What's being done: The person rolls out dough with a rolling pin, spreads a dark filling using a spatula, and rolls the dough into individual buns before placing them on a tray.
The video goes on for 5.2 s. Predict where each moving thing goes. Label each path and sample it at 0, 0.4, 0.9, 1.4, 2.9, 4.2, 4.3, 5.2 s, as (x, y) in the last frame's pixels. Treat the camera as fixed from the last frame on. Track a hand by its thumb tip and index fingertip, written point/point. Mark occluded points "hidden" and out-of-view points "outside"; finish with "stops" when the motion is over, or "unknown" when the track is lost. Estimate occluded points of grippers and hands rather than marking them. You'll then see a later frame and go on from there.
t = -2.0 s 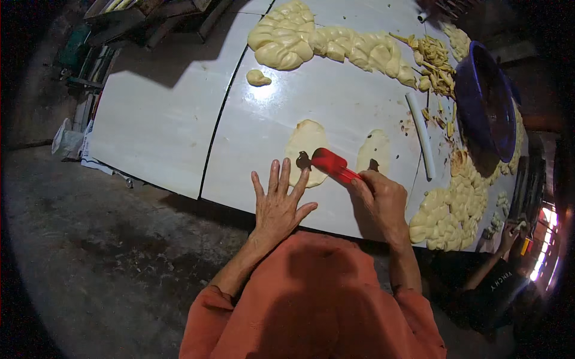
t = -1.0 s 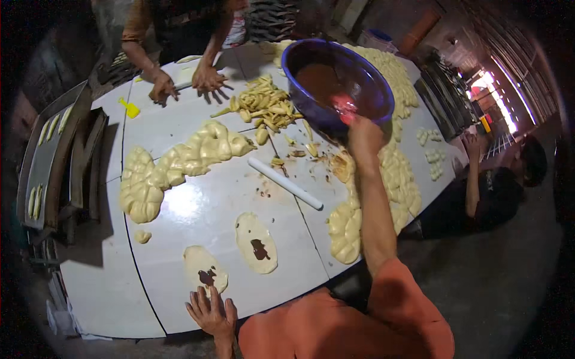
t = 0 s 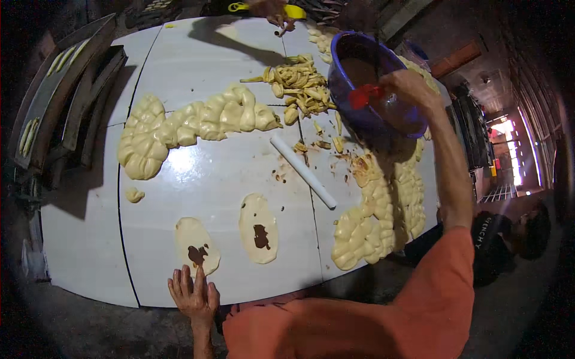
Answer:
red spatula: (371, 92) (403, 133) (358, 158) (358, 163) stops
banana slice: hidden hidden hidden hidden (318, 126) (264, 239) hidden hidden
left hand: (206, 285)/(198, 269) (207, 284)/(199, 268) (208, 285)/(203, 272) (208, 290)/(202, 275) (206, 292)/(201, 277) (256, 250)/(251, 244) (249, 240)/(245, 232) (252, 239)/(253, 230)
right hand: (390, 88)/(384, 86) (420, 140)/(417, 134) (365, 167)/(368, 163) (322, 102)/(328, 96) (316, 131)/(319, 130) (284, 240)/(282, 234) (279, 231)/(276, 224) (274, 229)/(270, 220)

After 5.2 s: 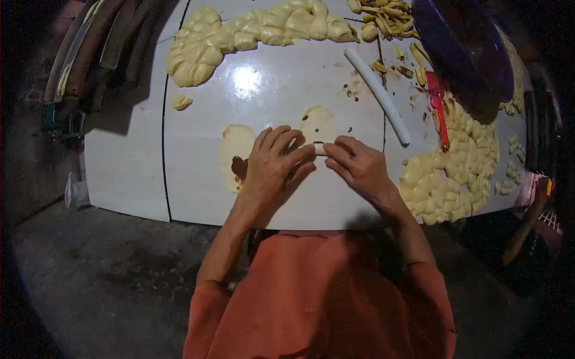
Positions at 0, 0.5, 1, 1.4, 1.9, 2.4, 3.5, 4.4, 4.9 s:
dough piece with dark filling: (318, 135) (317, 128) (318, 123) (320, 118) (319, 111) (332, 140) (331, 134) stops
banana slice: hidden hidden hidden hidden hidden hidden (271, 157) (243, 171) (243, 173)
left hand: (306, 160)/(309, 149) (300, 144)/(302, 134) (303, 142)/(306, 130) (304, 131)/(306, 118) (309, 122)/(311, 106) (320, 153)/(322, 127) (243, 202)/(234, 191) (244, 195)/(243, 188) (236, 184)/(234, 177)
right hand: (334, 154)/(331, 142) (334, 146)/(329, 127) (337, 138)/(331, 120) (335, 129)/(332, 112) (329, 121)/(328, 105) (361, 107)/(361, 105) (279, 162)/(279, 154) (254, 180)/(249, 169) (264, 183)/(264, 175)

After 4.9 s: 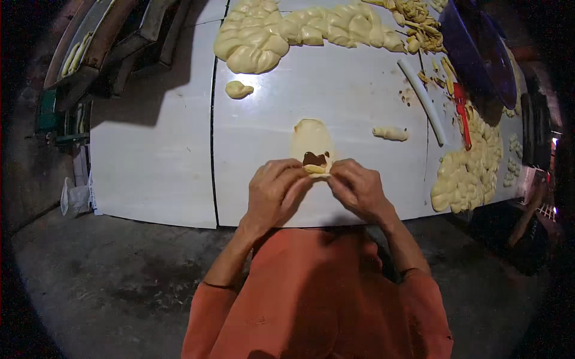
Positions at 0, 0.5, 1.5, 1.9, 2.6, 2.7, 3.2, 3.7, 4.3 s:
dough piece with dark filling: (314, 152) (313, 148) (314, 143) (314, 140) (310, 130) (310, 131) (307, 120) (325, 122) (393, 149)
left hand: (306, 180)/(303, 174) (303, 173)/(306, 162) (295, 164)/(298, 153) (301, 163)/(303, 149) (294, 140)/(297, 127) (296, 149)/(300, 132) (289, 127)/(291, 109) (309, 126)/(310, 117) (372, 155)/(377, 145)
right hand: (331, 179)/(331, 172) (327, 173)/(327, 158) (338, 169)/(338, 155) (331, 160)/(333, 147) (325, 145)/(323, 126) (324, 152)/(322, 131) (325, 127)/(319, 108) (340, 128)/(336, 119) (400, 156)/(399, 145)

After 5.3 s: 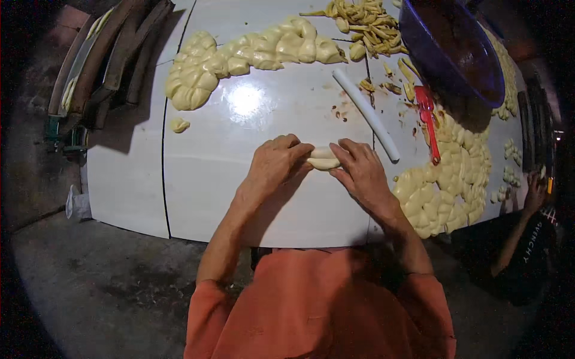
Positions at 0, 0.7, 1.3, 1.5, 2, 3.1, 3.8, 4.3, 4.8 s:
dough piece with dark filling: (323, 153) (278, 147) (58, 89) (62, 79) (77, 78) hidden hidden hidden hidden
dough piece with dark filling: (323, 163) (285, 154) (62, 92) (65, 82) (80, 80) hidden hidden hidden hidden
left hand: (305, 168)/(310, 150) (261, 161)/(259, 150) (61, 109)/(58, 98) (62, 92)/(59, 88) (76, 91)/(74, 87) (102, 210)/(96, 197) (156, 206)/(149, 186) (140, 223)/(139, 221) (139, 229)/(137, 226)
right hand: (334, 173)/(333, 143) (299, 158)/(301, 134) (70, 80)/(71, 77) (70, 69)/(67, 69) (81, 75)/(80, 71) (171, 248)/(150, 226) (220, 203)/(225, 164) (355, 146)/(374, 128) (341, 147)/(353, 131)

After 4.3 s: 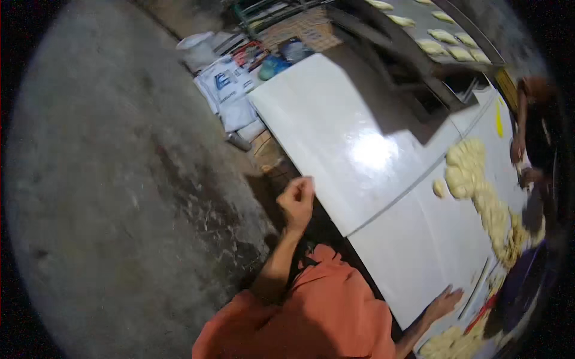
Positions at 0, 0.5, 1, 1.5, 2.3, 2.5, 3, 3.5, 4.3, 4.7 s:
clear plastic bag: hidden (268, 156) (356, 171) (428, 300) (391, 230) (429, 293) (382, 255) (373, 229) (385, 222) (295, 206)
left hand: (310, 181)/(308, 177) (253, 154)/(253, 149) (342, 197)/(351, 174) (385, 253)/(398, 237) (371, 205)/(383, 191) (350, 185)/(357, 169) (367, 209)/(376, 194) (347, 203)/(354, 188) (328, 218)/(336, 193) (300, 201)/(289, 172)
right hand: (449, 286)/(462, 286) (451, 283)/(460, 280) (391, 225)/(416, 199) (429, 290)/(450, 289) (378, 231)/(394, 212) (418, 290)/(435, 284) (376, 250)/(388, 232) (352, 220)/(369, 197) (374, 199)/(382, 184) (302, 170)/(292, 172)

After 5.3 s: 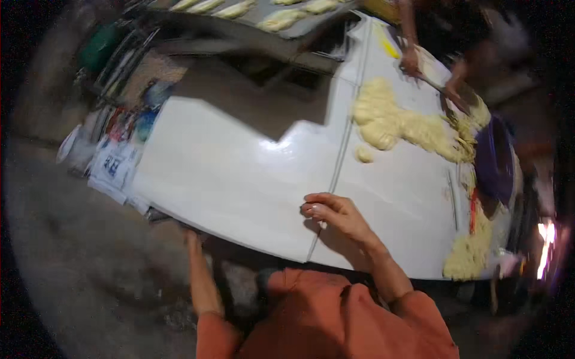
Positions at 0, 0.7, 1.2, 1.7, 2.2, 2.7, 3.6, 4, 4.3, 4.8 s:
white rolling pin: (452, 199) (452, 199) (452, 199) (452, 199) (452, 199) (452, 199) (452, 199) (452, 199) (447, 193) (389, 225)
plain dough lump: hidden hidden hidden (402, 133) (405, 140) (424, 205) (386, 219) (377, 218) (377, 217) (382, 217)
left hand: (195, 216)/(186, 211) (183, 234)/(175, 231) (292, 199)/(284, 180) (396, 133)/(400, 127) (397, 136)/(401, 128) (392, 139)/(398, 129) (382, 229)/(383, 213) (368, 251)/(376, 225) (369, 255)/(373, 228) (372, 235)/(369, 208)
right hand: (314, 206)/(305, 201) (378, 144)/(384, 147) (402, 152)/(403, 155) (396, 136)/(399, 144) (409, 139)/(409, 136) (431, 205)/(430, 197) (389, 217)/(393, 212) (379, 238)/(389, 212) (444, 211)/(455, 205) (393, 231)/(397, 212)

